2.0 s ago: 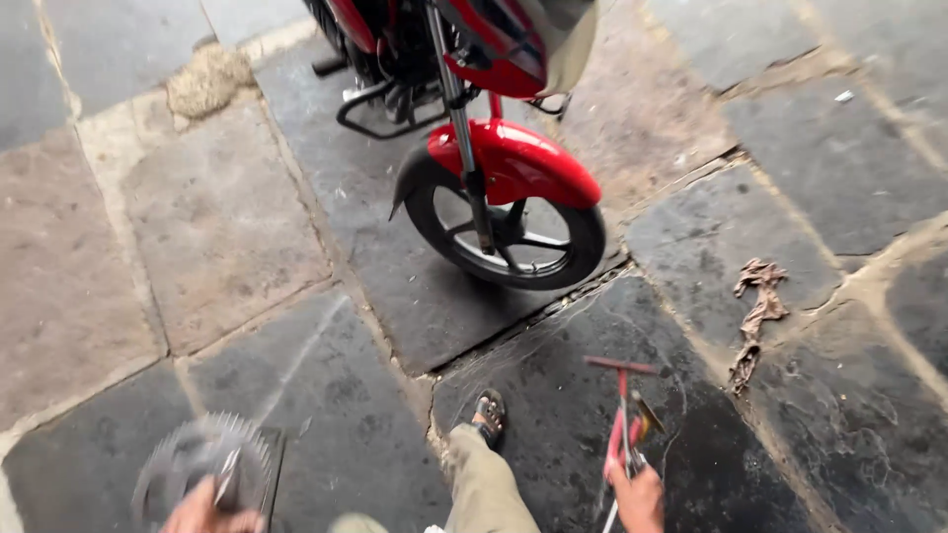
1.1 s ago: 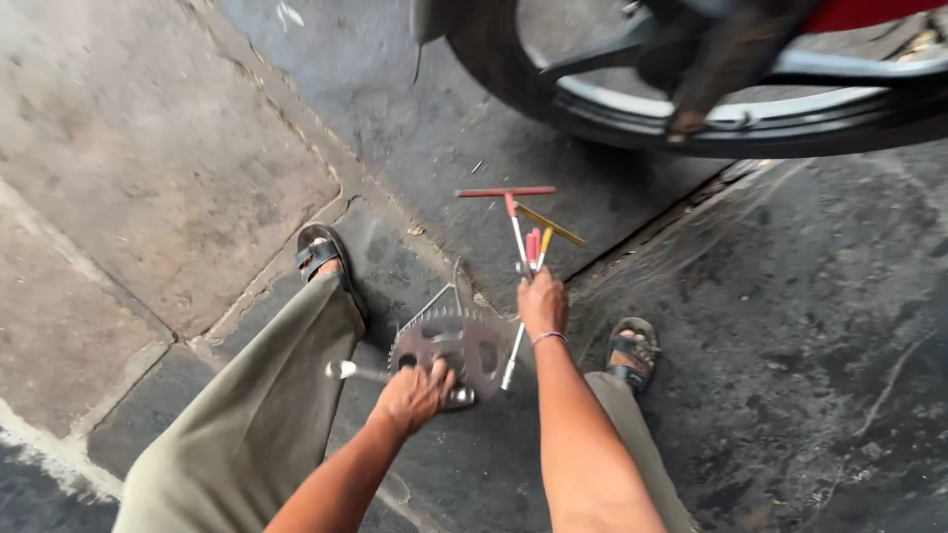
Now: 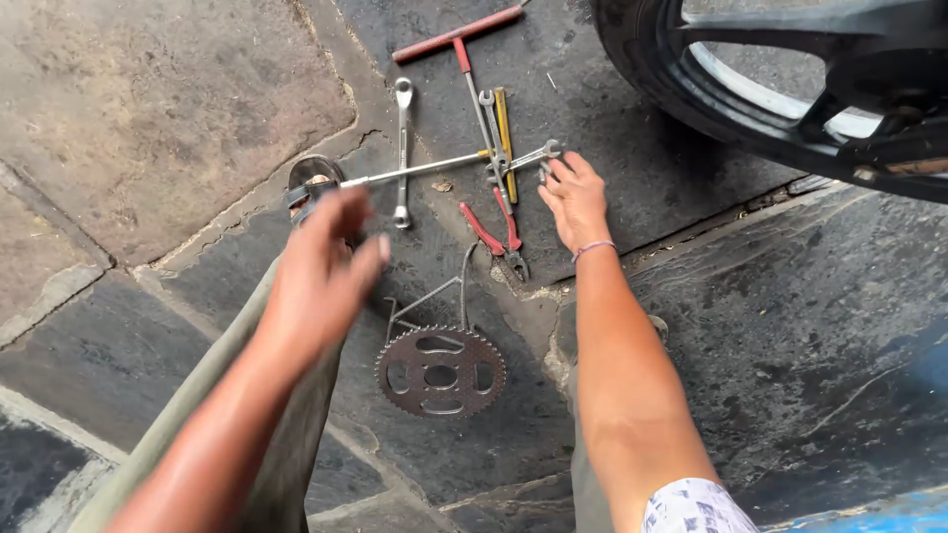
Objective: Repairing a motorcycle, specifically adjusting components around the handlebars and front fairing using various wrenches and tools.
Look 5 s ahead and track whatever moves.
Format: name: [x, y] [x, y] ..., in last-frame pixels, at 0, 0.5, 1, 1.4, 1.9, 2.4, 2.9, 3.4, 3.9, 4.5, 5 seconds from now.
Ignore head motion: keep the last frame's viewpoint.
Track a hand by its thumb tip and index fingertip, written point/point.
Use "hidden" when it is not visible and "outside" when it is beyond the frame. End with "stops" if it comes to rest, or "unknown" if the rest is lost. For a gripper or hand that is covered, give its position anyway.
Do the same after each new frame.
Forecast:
left hand: [386, 248]/[363, 190] [432, 338]/[427, 281] [437, 338]/[429, 278] [434, 339]/[421, 280] [382, 362]/[272, 315] outside unknown
right hand: [552, 186]/[562, 154] [573, 181]/[572, 168] [535, 195]/[534, 190] [507, 203]/[521, 199] outside unknown

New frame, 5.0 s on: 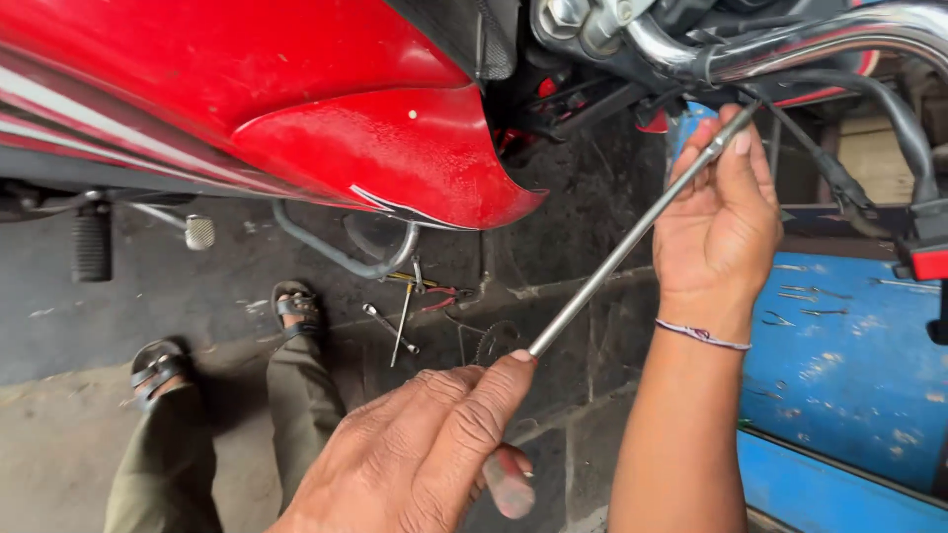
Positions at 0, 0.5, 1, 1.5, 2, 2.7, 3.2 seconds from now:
red T-handle socket wrench: [592, 284] [638, 219] [636, 224] [632, 231] [739, 247] [749, 236] [681, 238]
left hand: [489, 464]/[518, 361] [531, 383]/[610, 265] [545, 380]/[607, 255] [656, 401]/[699, 319] [785, 458]/[811, 376] [685, 325]/[727, 301] [611, 324]/[593, 293]
right hand: [745, 139]/[742, 112] [764, 110]/[751, 93] [767, 112]/[753, 101] [769, 107]/[754, 99] [761, 199]/[724, 168] [805, 228]/[752, 214] [774, 224]/[722, 223]

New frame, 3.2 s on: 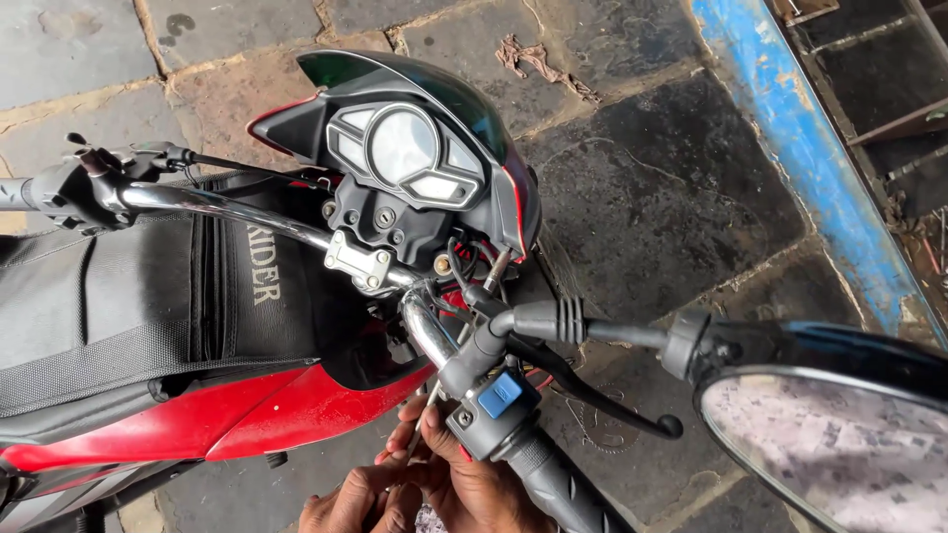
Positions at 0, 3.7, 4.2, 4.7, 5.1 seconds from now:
red T-handle socket wrench: [424, 415] [394, 437] [396, 452] [409, 460] [426, 521]
right hand: [431, 411]/[408, 417] [416, 397]/[410, 396] [415, 406]/[409, 411] [404, 453]/[399, 459] outside

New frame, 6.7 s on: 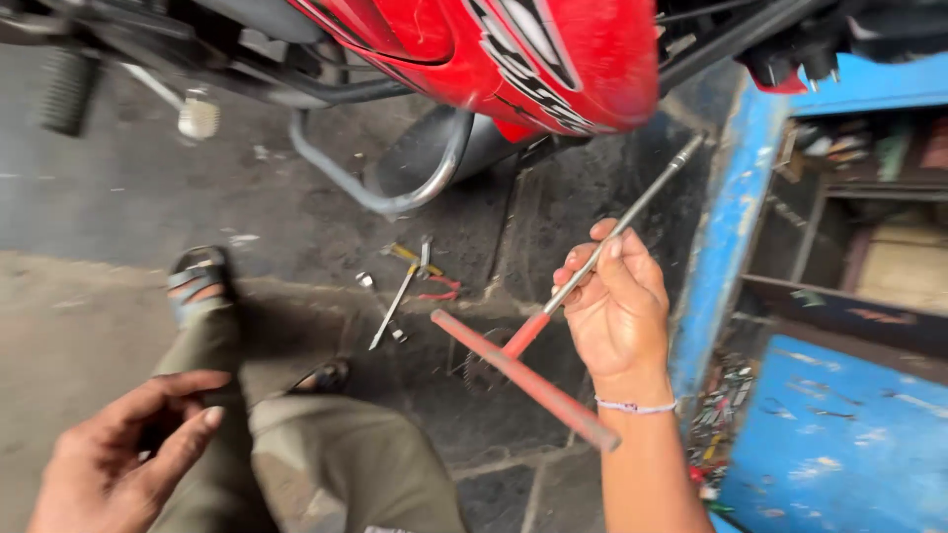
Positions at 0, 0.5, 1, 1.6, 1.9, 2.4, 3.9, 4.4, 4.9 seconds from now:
red T-handle socket wrench: [578, 278] [577, 255] [629, 188] [615, 184] [614, 180] [702, 176] [737, 184] [763, 189] [724, 166]
left hand: [214, 422]/[215, 386] [303, 346]/[298, 328] [308, 334]/[305, 316] [307, 328]/[303, 309] [305, 327]/[301, 308] [315, 324]/[315, 296] [763, 185]/[728, 289] [697, 274]/[700, 228] [796, 198]/[700, 234]
right hand: [613, 248]/[598, 238] [616, 214]/[605, 202] [678, 141]/[659, 129] [675, 121]/[661, 110] [676, 122]/[659, 111] [738, 112]/[723, 99] [754, 139]/[737, 123] [753, 138]/[720, 148] [733, 118]/[701, 134]

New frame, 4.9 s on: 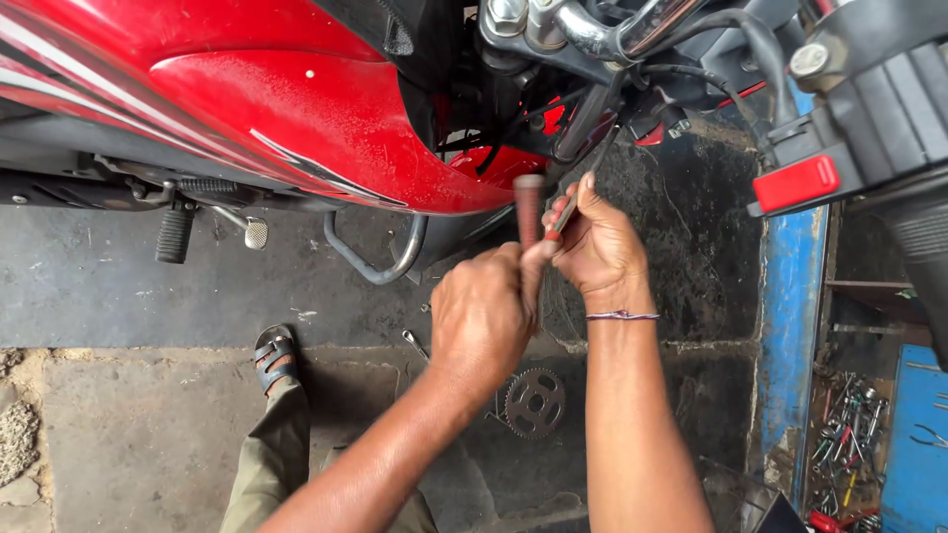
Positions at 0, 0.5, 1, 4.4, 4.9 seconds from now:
red T-handle socket wrench: [560, 222] [558, 231] [566, 217] [573, 245] [581, 257]
left hand: [551, 250]/[522, 279] [492, 259]/[521, 298] [538, 243]/[558, 306] unknown
right hand: [590, 178]/[572, 193] [578, 211]/[564, 197] [585, 190]/[569, 182] [589, 195]/[580, 196] [597, 193]/[588, 195]

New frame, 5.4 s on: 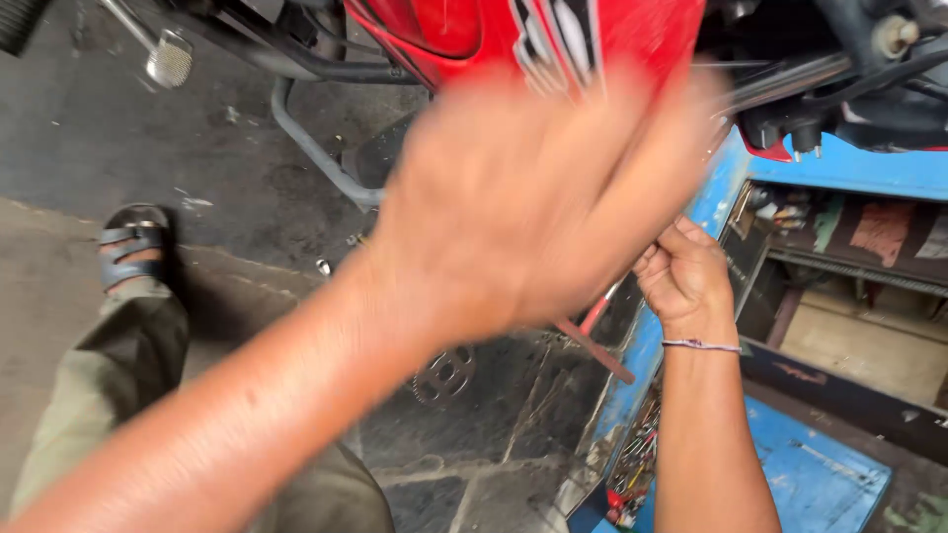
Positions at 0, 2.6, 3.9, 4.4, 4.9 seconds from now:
red T-handle socket wrench: [607, 299] [855, 247] outside outside outside
motorcycle front wheel with red fender: hidden [629, 129] [565, 186] [520, 181] [520, 181]
left hand: [602, 220]/[615, 176] [655, 147]/[654, 140] [627, 204]/[606, 189] [799, 46]/[753, 51] outside
right hand: [664, 213]/[652, 210] [834, 258]/[815, 268] outside outside outside

